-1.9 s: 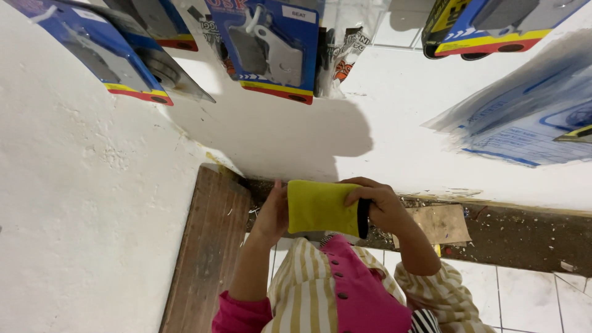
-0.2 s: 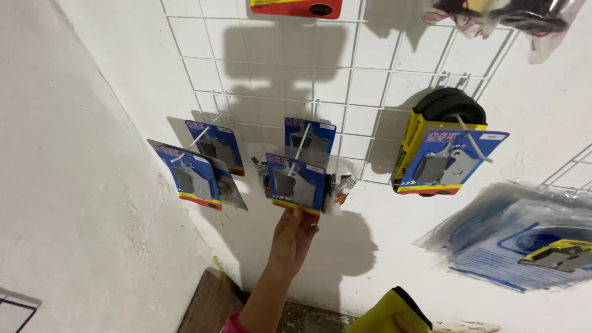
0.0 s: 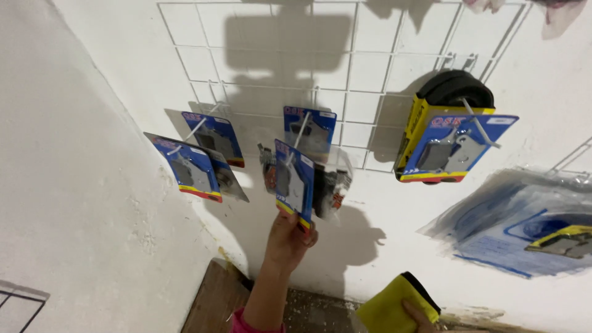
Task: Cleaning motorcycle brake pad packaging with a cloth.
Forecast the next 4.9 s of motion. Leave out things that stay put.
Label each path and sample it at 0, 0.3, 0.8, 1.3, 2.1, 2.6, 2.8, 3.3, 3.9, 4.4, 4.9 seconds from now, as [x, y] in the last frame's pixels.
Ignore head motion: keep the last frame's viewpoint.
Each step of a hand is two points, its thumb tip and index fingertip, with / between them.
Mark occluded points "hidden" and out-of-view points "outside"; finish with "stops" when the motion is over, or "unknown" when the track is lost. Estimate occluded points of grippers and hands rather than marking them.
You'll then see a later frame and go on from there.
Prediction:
yellow cloth with black trim: [396, 307] [388, 305] [394, 275] [345, 290] [336, 280] [327, 305] [334, 306] [338, 308] [343, 317] [374, 303] [336, 308]
blue OSK brake pad package: [293, 184] [288, 184] [316, 256] [323, 268] [313, 283] [299, 278] [316, 279] [325, 286] [328, 292] [317, 301] [315, 287]
left hand: [290, 215]/[297, 205] [285, 223]/[290, 207] [323, 287]/[323, 276] [305, 317]/[327, 302] [319, 317]/[318, 281] [295, 308]/[310, 283] [314, 312]/[317, 288] [310, 308]/[323, 291] [328, 325]/[322, 298] [296, 308]/[319, 300] [298, 318]/[320, 306]
right hand: [405, 304]/[402, 297] [397, 301]/[396, 296] [392, 298]/[400, 277] [338, 311]/[334, 301] [339, 313]/[344, 294] outside/[328, 321] outside/[329, 316] [343, 319]/[352, 291] [338, 329]/[353, 291] [359, 314]/[376, 294] outside/[328, 311]

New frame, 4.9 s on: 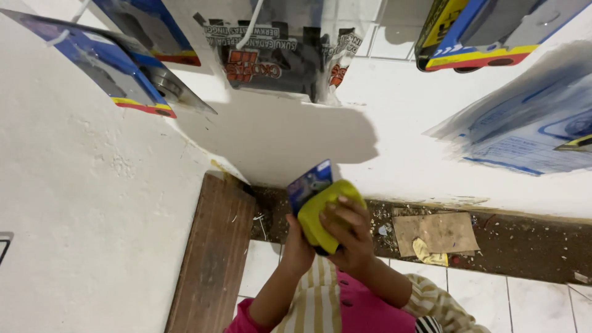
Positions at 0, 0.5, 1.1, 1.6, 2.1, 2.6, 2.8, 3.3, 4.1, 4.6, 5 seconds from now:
yellow cloth with black trim: [329, 216] [324, 226] [334, 218] [330, 219] [331, 212] [319, 217] [333, 199] [321, 222] stops
blue OSK brake pad package: [309, 191] [311, 196] [324, 190] [320, 190] [320, 183] [301, 185] [311, 186] [313, 182] [303, 179] stops
left hand: [292, 222]/[314, 209] [290, 219]/[312, 210] [306, 233]/[314, 211] [298, 224]/[312, 199] [297, 225]/[315, 203] [277, 210]/[308, 198] [312, 223]/[312, 204] [284, 211]/[321, 194] [285, 211]/[299, 179] [284, 209]/[305, 180] [283, 207]/[312, 182]
right hand: [312, 239]/[320, 219] [308, 239]/[319, 222] [308, 240]/[329, 211] [317, 220]/[324, 213] [312, 219]/[325, 205] [313, 230]/[310, 219] [315, 212]/[327, 192] [308, 218]/[320, 203] [317, 235]/[318, 207] [316, 227]/[317, 206] [318, 224]/[316, 205]

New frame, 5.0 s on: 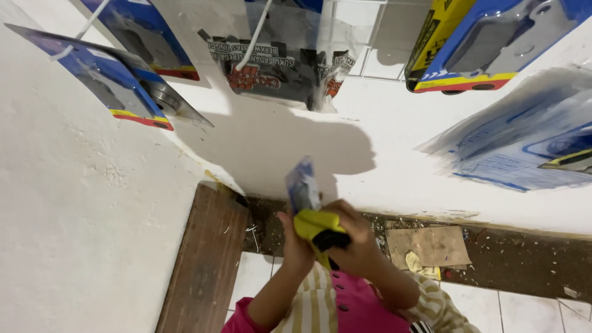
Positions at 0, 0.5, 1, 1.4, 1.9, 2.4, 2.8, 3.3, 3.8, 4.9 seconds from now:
yellow cloth with black trim: [320, 232] [332, 214] [357, 207] [369, 207] [343, 222] [312, 216] [268, 221] [234, 222] [226, 204] [243, 196]
blue OSK brake pad package: [302, 191] [310, 190] [323, 206] [329, 210] [308, 200] [287, 201] [255, 204] [235, 201] [209, 201] [225, 202]
left hand: [280, 215]/[309, 191] [301, 210]/[312, 202] [312, 227]/[327, 216] [316, 223]/[330, 217] [312, 233]/[306, 210] [288, 230]/[279, 209] [242, 220]/[259, 207] [217, 221]/[236, 210] [196, 221]/[212, 204] [214, 229]/[201, 208]
right hand: [315, 233]/[314, 214] [334, 220]/[329, 200] [356, 219]/[359, 193] [365, 216]/[368, 190] [335, 227]/[339, 207] [312, 228]/[311, 201] [263, 231]/[275, 206] [230, 234]/[240, 209] [216, 220]/[237, 192] [236, 212]/[240, 189]

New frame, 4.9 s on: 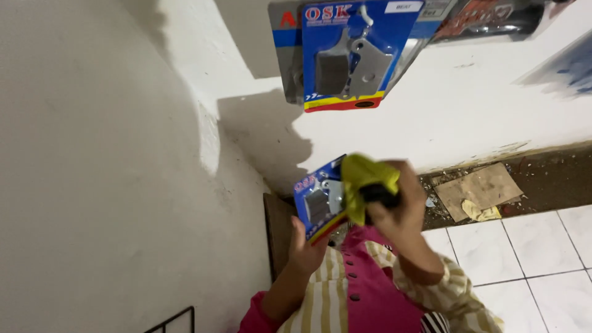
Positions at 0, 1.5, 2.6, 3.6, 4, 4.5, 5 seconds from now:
yellow cloth with black trim: [368, 185] [337, 236] [327, 236] [333, 240] [338, 232] [335, 256] [336, 247]
blue OSK brake pad package: [323, 199] [317, 195] [315, 192] [315, 197] [297, 211] [294, 206] [294, 206]
left hand: [317, 229]/[304, 211] [316, 231]/[319, 213] [311, 226]/[318, 198] [292, 218]/[321, 188] [291, 243]/[300, 190] [296, 250]/[294, 191] [294, 245]/[300, 189]
right hand: [363, 203]/[366, 178] [341, 243]/[333, 213] [326, 250]/[328, 213] [330, 257]/[325, 226] [331, 249]/[331, 220] [329, 258]/[324, 237] [324, 255]/[322, 234]

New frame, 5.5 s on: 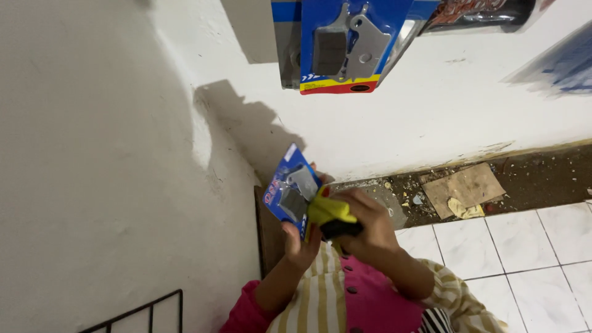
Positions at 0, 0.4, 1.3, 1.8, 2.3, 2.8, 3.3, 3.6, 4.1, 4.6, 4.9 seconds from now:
yellow cloth with black trim: [332, 216] [340, 207] [342, 208] [340, 206] [350, 203] [355, 215] [381, 187] [383, 179] [362, 197] [366, 189] [367, 187]
blue OSK brake pad package: [293, 191] [291, 193] [295, 186] [289, 190] [297, 195] [302, 197] [337, 204] [336, 204] [322, 198] [324, 196] [325, 201]
left hand: [285, 226]/[304, 171] [297, 215]/[306, 173] [294, 203]/[290, 188] [280, 210]/[286, 196] [285, 210]/[291, 194] [298, 228]/[295, 213] [321, 222]/[337, 195] [321, 222]/[341, 203] [306, 215]/[325, 198] [307, 210]/[325, 199] [309, 212]/[329, 204]
right hand: [327, 233]/[325, 205] [338, 224]/[335, 196] [341, 213]/[340, 193] [336, 207]/[339, 187] [345, 208]/[348, 183] [359, 236]/[354, 190] [370, 195]/[381, 170] [372, 189]/[380, 164] [354, 197]/[364, 180] [359, 201]/[367, 176] [359, 199]/[366, 172]

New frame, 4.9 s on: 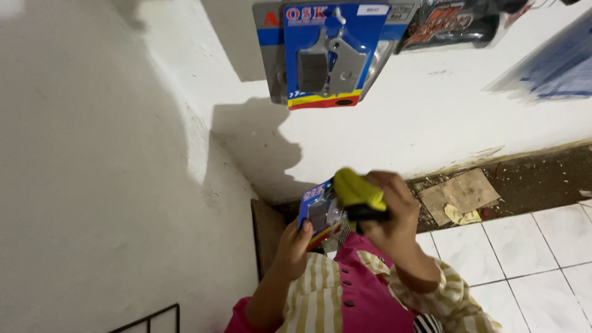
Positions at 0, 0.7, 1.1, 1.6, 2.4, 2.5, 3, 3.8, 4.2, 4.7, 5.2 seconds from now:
yellow cloth with black trim: [359, 194] [343, 212] [347, 208] [346, 222] [352, 209] [342, 218] [334, 218] [335, 215] [324, 227] [317, 237] [327, 223]
blue OSK brake pad package: [321, 211] [319, 210] [322, 204] [325, 199] [323, 211] [319, 206] [310, 202] [313, 202] [303, 192] [294, 192] [312, 194]
left hand: [305, 223]/[325, 214] [293, 225]/[314, 206] [304, 230]/[319, 198] [308, 232]/[325, 194] [313, 255]/[310, 235] [319, 245]/[301, 227] [302, 230]/[304, 215] [321, 235]/[308, 211] [299, 227]/[311, 208] [312, 227]/[299, 199] [316, 230]/[313, 204]
right hand: [352, 206]/[357, 180] [338, 215]/[341, 193] [339, 223]/[342, 201] [340, 229]/[345, 204] [352, 221]/[349, 193] [349, 241]/[339, 213] [326, 231]/[331, 204] [330, 226]/[330, 203] [319, 240]/[313, 214] [313, 240]/[309, 217] [324, 228]/[320, 206]

